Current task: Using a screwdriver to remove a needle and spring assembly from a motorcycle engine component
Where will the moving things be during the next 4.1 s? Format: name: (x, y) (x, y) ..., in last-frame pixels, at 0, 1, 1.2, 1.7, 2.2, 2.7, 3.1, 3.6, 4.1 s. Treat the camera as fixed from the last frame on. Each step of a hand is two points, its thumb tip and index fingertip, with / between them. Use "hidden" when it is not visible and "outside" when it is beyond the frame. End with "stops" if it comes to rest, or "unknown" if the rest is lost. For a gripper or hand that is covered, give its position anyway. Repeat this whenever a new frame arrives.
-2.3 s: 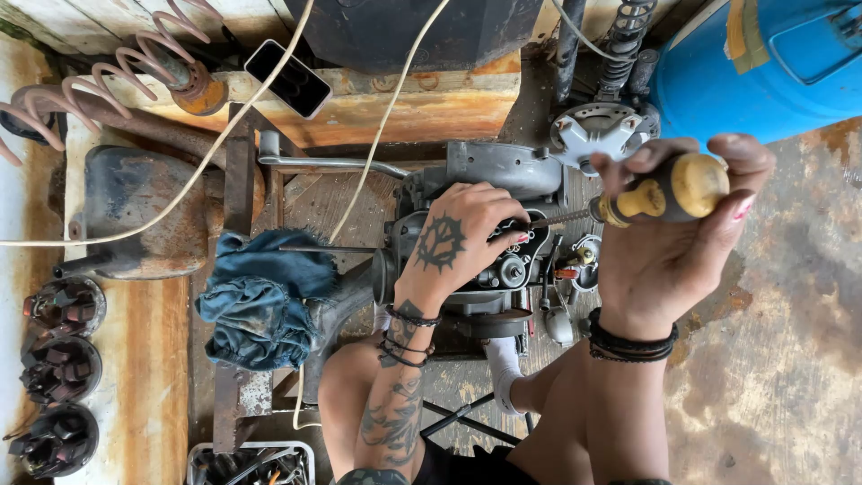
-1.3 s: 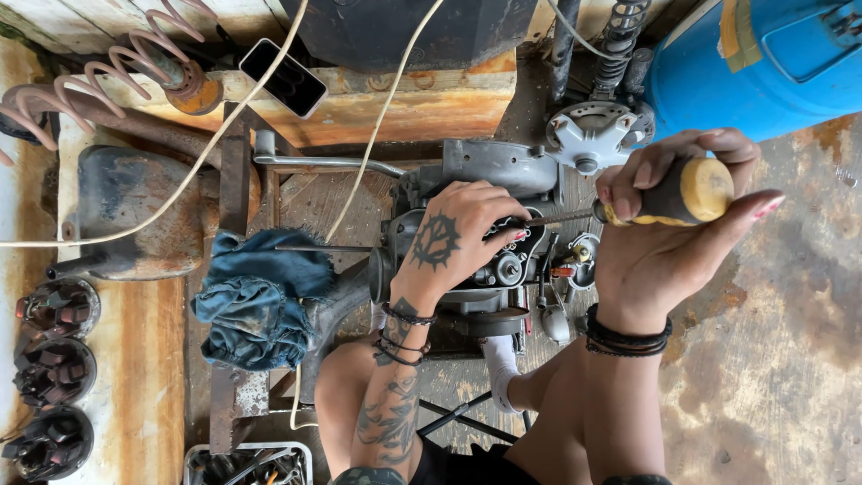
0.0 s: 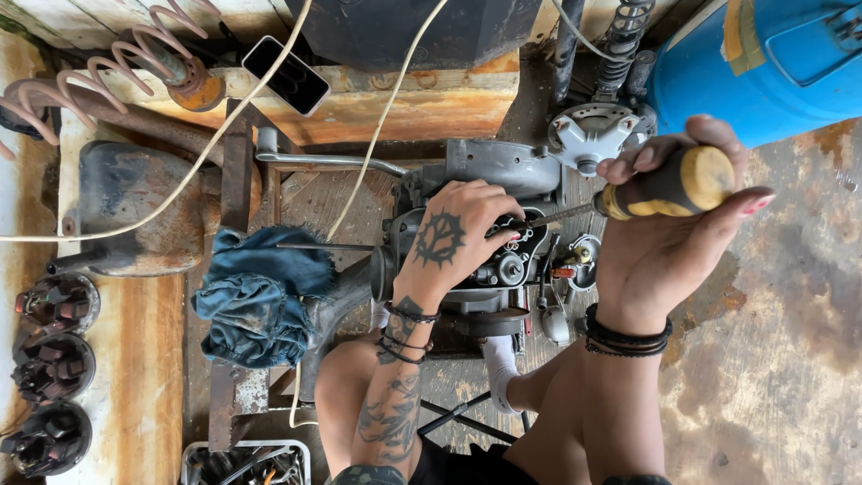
yellow and black screwdriver: (644, 194) (650, 189) (657, 186) (655, 190) (660, 193) (664, 193) (658, 202) (653, 210) (659, 191)
right hand: (764, 200)/(691, 134) (777, 185)/(708, 112) (782, 171)/(722, 148) (783, 184)/(698, 149) (807, 200)/(709, 153) (787, 191)/(721, 150) (768, 215)/(702, 158) (762, 224)/(696, 180) (779, 189)/(721, 152)

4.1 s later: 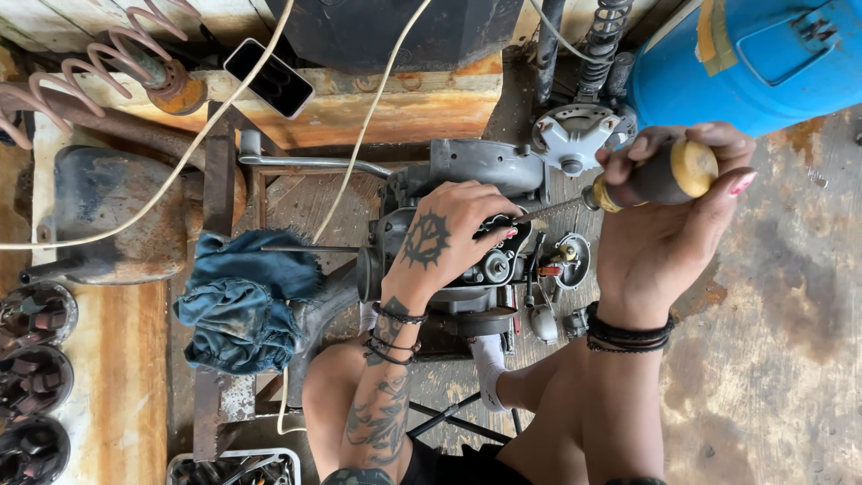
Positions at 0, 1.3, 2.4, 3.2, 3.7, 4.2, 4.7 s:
yellow and black screwdriver: (636, 185) (634, 192) (622, 195) (672, 178) (671, 195) (657, 194) (650, 187)
left hand: (517, 231)/(516, 214) (517, 233)/(515, 217) (536, 224)/(549, 205) (563, 216)/(547, 208) (548, 218)/(560, 206) (572, 213)/(575, 205) (563, 212)/(570, 203)
right hand: (748, 179)/(694, 146) (730, 192)/(689, 170) (714, 180)/(657, 164) (713, 186)/(680, 141) (688, 209)/(660, 148) (727, 190)/(651, 154) (734, 178)/(646, 144)

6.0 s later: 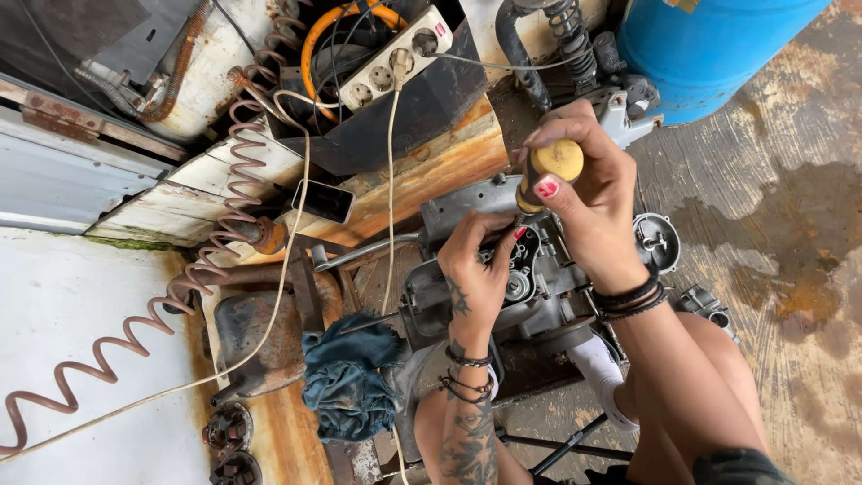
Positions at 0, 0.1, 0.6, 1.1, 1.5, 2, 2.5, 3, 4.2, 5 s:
yellow and black screwdriver: (541, 178) (537, 173) (536, 194) (519, 191) (532, 193) (529, 196) (528, 193) (534, 188) (528, 181) (521, 177)
right hand: (539, 178)/(536, 148) (550, 179)/(529, 134) (533, 208)/(501, 172) (546, 189)/(505, 151) (522, 215)/(527, 163) (557, 185)/(521, 174) (571, 166)/(506, 161) (517, 202)/(506, 167) (513, 206)/(524, 119) (532, 191)/(515, 138)

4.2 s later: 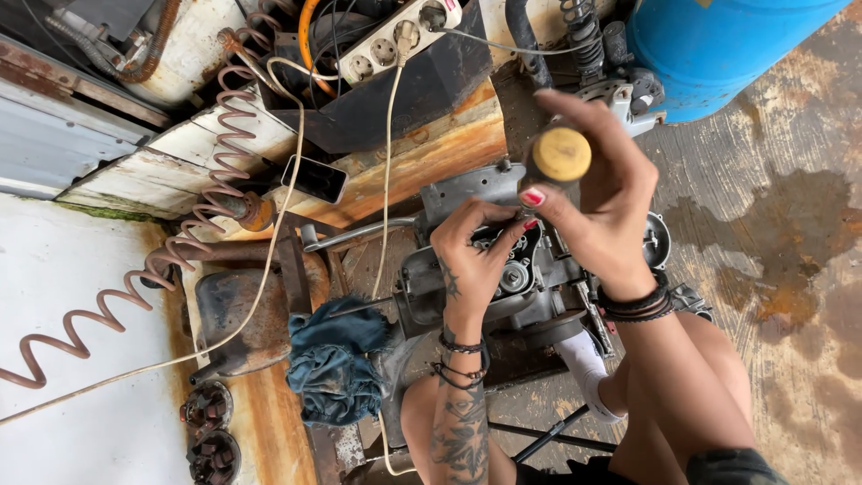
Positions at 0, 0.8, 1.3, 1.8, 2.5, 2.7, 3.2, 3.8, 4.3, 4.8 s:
yellow and black screwdriver: (550, 168) (543, 163) (567, 171) (530, 168) (556, 176) (550, 166) (560, 163) (539, 183) (545, 173) (575, 175)
left hand: (531, 216)/(514, 221) (519, 223)/(519, 210) (533, 221)/(520, 213) (524, 220)/(511, 220) (533, 222)/(516, 221) (532, 222)/(515, 216) (519, 219)/(517, 194) (530, 225)/(513, 222) (531, 225)/(516, 216) (534, 225)/(522, 221)
right hand: (533, 194)/(549, 101) (557, 178)/(539, 121) (548, 177)/(557, 139) (549, 184)/(541, 114) (542, 191)/(555, 110) (563, 175)/(572, 130) (567, 171)/(587, 120) (548, 205)/(541, 152) (557, 184)/(563, 125) (530, 175)/(566, 98)

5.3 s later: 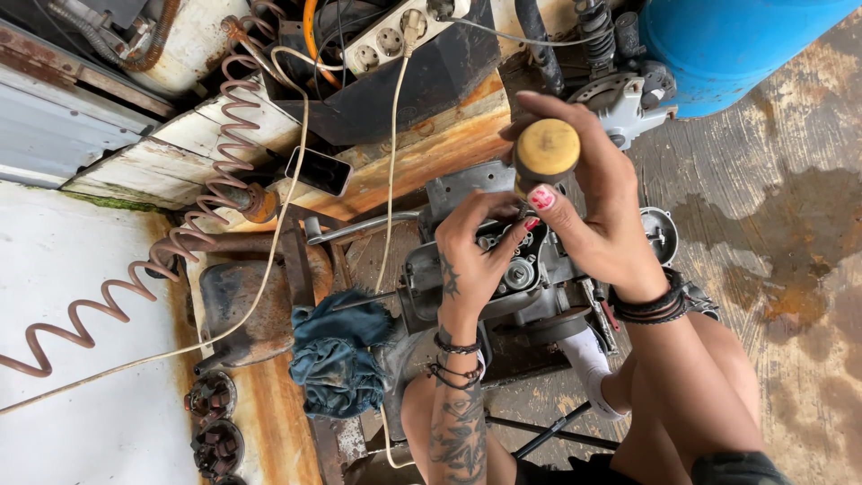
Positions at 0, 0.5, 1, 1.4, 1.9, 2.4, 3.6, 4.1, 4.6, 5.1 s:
yellow and black screwdriver: (541, 163) (551, 160) (545, 148) (551, 147) (589, 164) (581, 160) (569, 169) stops
left hand: (532, 216)/(519, 202) (534, 238)/(521, 212) (524, 240)/(516, 218) (517, 241)/(514, 222) (519, 240)/(513, 225) (507, 242)/(507, 221) (509, 240)/(510, 231) (517, 242)/(511, 230) (522, 238)/(511, 231) (526, 236)/(515, 226)
right hand: (535, 193)/(525, 100) (520, 186)/(553, 88) (530, 181)/(576, 107) (585, 144)/(574, 99) (631, 153)/(617, 118) (659, 115)/(601, 115) (569, 177)/(573, 115) (585, 173)/(606, 120) (592, 168)/(615, 117) (585, 166)/(600, 113)

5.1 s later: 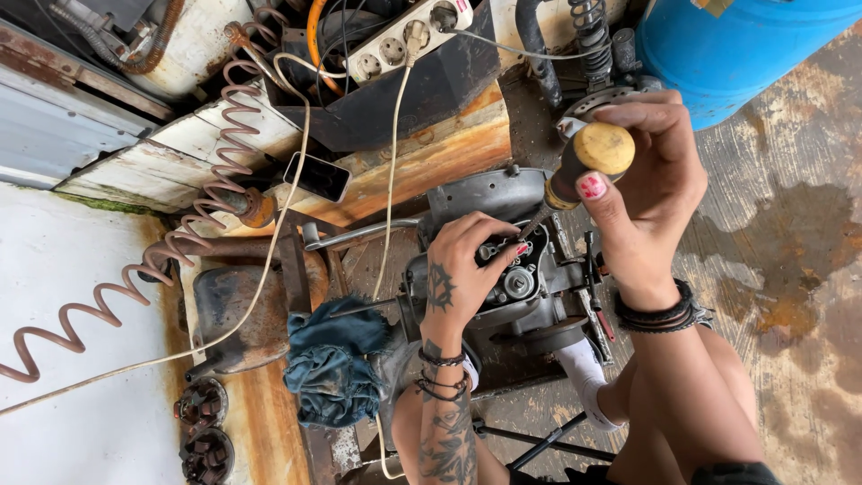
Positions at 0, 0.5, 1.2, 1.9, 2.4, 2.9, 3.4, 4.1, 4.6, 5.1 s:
yellow and black screwdriver: (576, 172) (571, 177) (587, 180) (582, 170) (571, 178) (598, 181) (589, 176) (577, 170) (589, 171) (578, 174)
right hand: (590, 174)/(603, 123) (588, 187)/(608, 124) (637, 176)/(615, 135) (605, 175)/(618, 127) (630, 168)/(587, 145) (627, 180)/(649, 133) (602, 182)/(593, 130) (617, 175)/(589, 105) (589, 174)/(610, 127) (586, 179)/(607, 135)

